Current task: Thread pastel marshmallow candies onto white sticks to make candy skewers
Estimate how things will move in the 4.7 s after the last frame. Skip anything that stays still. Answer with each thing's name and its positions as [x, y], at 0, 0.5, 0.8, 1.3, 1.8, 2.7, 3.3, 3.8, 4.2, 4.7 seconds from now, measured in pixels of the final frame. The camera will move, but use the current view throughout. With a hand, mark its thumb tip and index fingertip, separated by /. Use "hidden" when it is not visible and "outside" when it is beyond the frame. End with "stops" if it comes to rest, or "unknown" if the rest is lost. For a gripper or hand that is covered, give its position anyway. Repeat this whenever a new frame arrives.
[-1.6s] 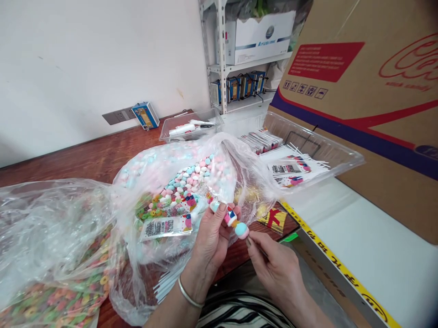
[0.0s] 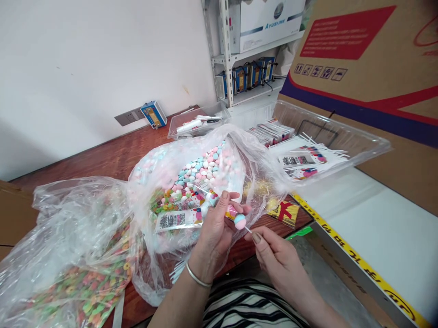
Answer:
marshmallow candy skewer: [231, 212] [230, 210] [231, 211] [231, 208] [227, 211] [235, 198] [239, 198] [242, 202] [239, 202] [233, 203]
clear printed candy wrapper: [219, 202] [220, 201] [222, 200] [222, 199] [218, 201] [228, 186] [233, 187] [236, 194] [232, 194] [226, 196]
left hand: [225, 191]/[236, 194] [229, 190]/[231, 196] [230, 195]/[234, 194] [224, 191]/[225, 186] [227, 191]/[225, 191] [230, 209]/[233, 209] [235, 210]/[237, 210] [243, 215]/[246, 212] [232, 198]/[236, 190] [226, 194]/[232, 192]
right hand: [252, 234]/[247, 244] [251, 238]/[244, 235] [253, 227]/[249, 239] [253, 234]/[244, 228] [244, 231]/[245, 244] [253, 224]/[248, 228] [254, 232]/[242, 214] [260, 228]/[249, 209] [261, 219]/[249, 212] [250, 226]/[243, 214]

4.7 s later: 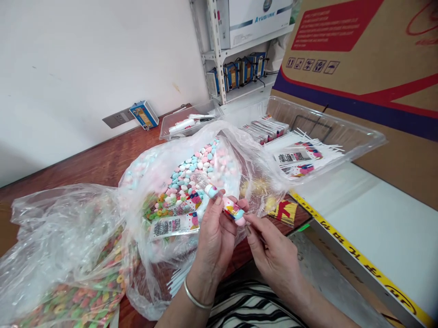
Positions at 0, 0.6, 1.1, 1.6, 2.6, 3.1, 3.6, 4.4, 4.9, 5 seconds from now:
marshmallow candy skewer: [229, 207] [232, 203] [229, 195] [243, 200] [231, 198] [229, 195] [228, 196] [212, 213] stops
clear printed candy wrapper: [221, 200] [222, 194] [227, 183] [245, 188] [223, 190] [223, 188] [223, 188] [206, 209] [209, 211] [209, 213]
left hand: [221, 198]/[227, 195] [245, 213]/[236, 193] [233, 213]/[234, 197] [244, 220]/[248, 205] [232, 206]/[224, 194] [229, 208]/[229, 205] [223, 208]/[227, 209] [194, 181]/[195, 183] [211, 187]/[212, 194] [209, 188]/[211, 191]
right hand: [248, 230]/[240, 218] [253, 226]/[246, 211] [255, 220]/[247, 213] [252, 213]/[250, 219] [245, 218]/[238, 214] [244, 218]/[239, 213] [244, 218]/[238, 212] [236, 230]/[234, 222] [233, 230]/[229, 233] [232, 231]/[228, 236]

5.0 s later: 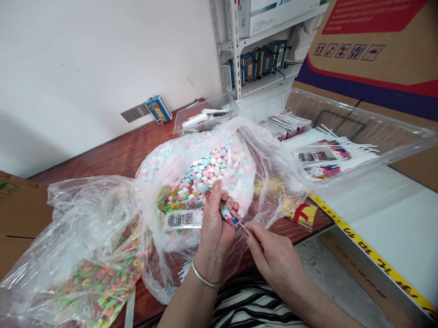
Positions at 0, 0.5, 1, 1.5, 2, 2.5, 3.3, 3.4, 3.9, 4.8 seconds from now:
marshmallow candy skewer: [226, 213] [235, 187] [242, 181] [236, 183] [242, 182] [231, 185] [234, 194] [235, 193] [234, 189] [236, 187]
clear printed candy wrapper: [222, 210] [232, 182] [240, 178] [234, 179] [240, 178] [228, 180] [234, 191] [234, 190] [234, 187] [236, 184]
left hand: [225, 184]/[226, 187] [250, 208]/[254, 203] [257, 211]/[262, 211] [249, 205]/[253, 209] [257, 210]/[260, 212] [246, 206]/[249, 209] [247, 209]/[248, 212] [249, 210]/[249, 213] [234, 204]/[236, 203] [234, 203]/[237, 205]
right hand: [246, 230]/[241, 234] [254, 215]/[248, 218] [257, 220]/[256, 231] [249, 225]/[250, 240] [255, 218]/[253, 235] [248, 227]/[250, 238] [246, 210]/[242, 203] [244, 207]/[241, 201] [240, 204]/[237, 206] [247, 216]/[237, 202]

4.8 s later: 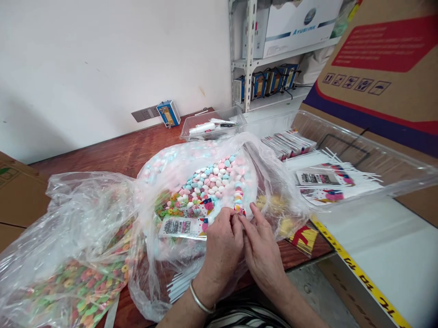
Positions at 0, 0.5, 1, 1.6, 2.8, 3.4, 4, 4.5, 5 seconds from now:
marshmallow candy skewer: [238, 200] [239, 200] [240, 201] [241, 201] [234, 207] [233, 214] [224, 211] [213, 215] [219, 222]
clear printed candy wrapper: [238, 198] [239, 197] [240, 198] [241, 199] [232, 203] [230, 210] [221, 207] [209, 211] [215, 217]
left hand: [234, 217]/[237, 220] [235, 216]/[237, 217] [239, 218]/[241, 221] [239, 219]/[242, 220] [250, 220]/[254, 223] [244, 232]/[251, 239] [235, 234]/[242, 229] [231, 232]/[234, 225] [234, 245]/[237, 237]
right hand: [246, 232]/[237, 216] [247, 229]/[237, 213] [245, 222]/[238, 211] [244, 223]/[239, 213] [245, 239]/[237, 240] [242, 249]/[233, 244] [238, 250]/[230, 251] [234, 237]/[234, 234] [233, 239]/[232, 239]

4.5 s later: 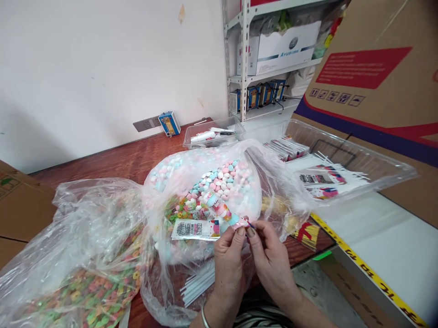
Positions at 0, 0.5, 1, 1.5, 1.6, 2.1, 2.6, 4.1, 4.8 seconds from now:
marshmallow candy skewer: [226, 214] [232, 220] [185, 210] [197, 220] [188, 217] [189, 217] [218, 223] [314, 235] [286, 212]
clear printed candy wrapper: [222, 210] [228, 215] [181, 203] [194, 214] [185, 212] [186, 212] [216, 217] [325, 229] [289, 206]
gold twist tie: hidden hidden hidden hidden hidden [255, 229] [258, 235] [287, 239] [274, 235]
left hand: [244, 228]/[246, 222] [250, 239]/[250, 233] [207, 230]/[202, 233] [209, 232]/[209, 236] [203, 227]/[202, 232] [205, 232]/[204, 236] [228, 242]/[232, 248] [288, 253]/[295, 253] [276, 231]/[276, 236]
right hand: [247, 233]/[246, 231] [248, 234]/[245, 236] [281, 244]/[283, 258] [267, 222]/[257, 219] [274, 231]/[269, 233] [270, 234]/[268, 239] [269, 240]/[262, 240] [295, 257]/[296, 274] [283, 238]/[281, 244]

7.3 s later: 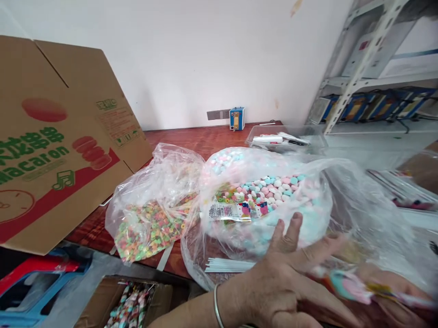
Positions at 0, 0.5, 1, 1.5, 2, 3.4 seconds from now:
marshmallow candy skewer: hidden [227, 238] [93, 307] hidden hidden hidden
clear printed candy wrapper: hidden [229, 229] [92, 301] hidden hidden hidden
plastic bag of colorful ring candies: [155, 205] [155, 205] [155, 205] [155, 205] [155, 205] [150, 192]
left hand: outside/[350, 309] [247, 272]/[236, 230] [109, 308]/[99, 307] [182, 227]/[183, 222] [216, 234]/[221, 232] [176, 199]/[171, 189]

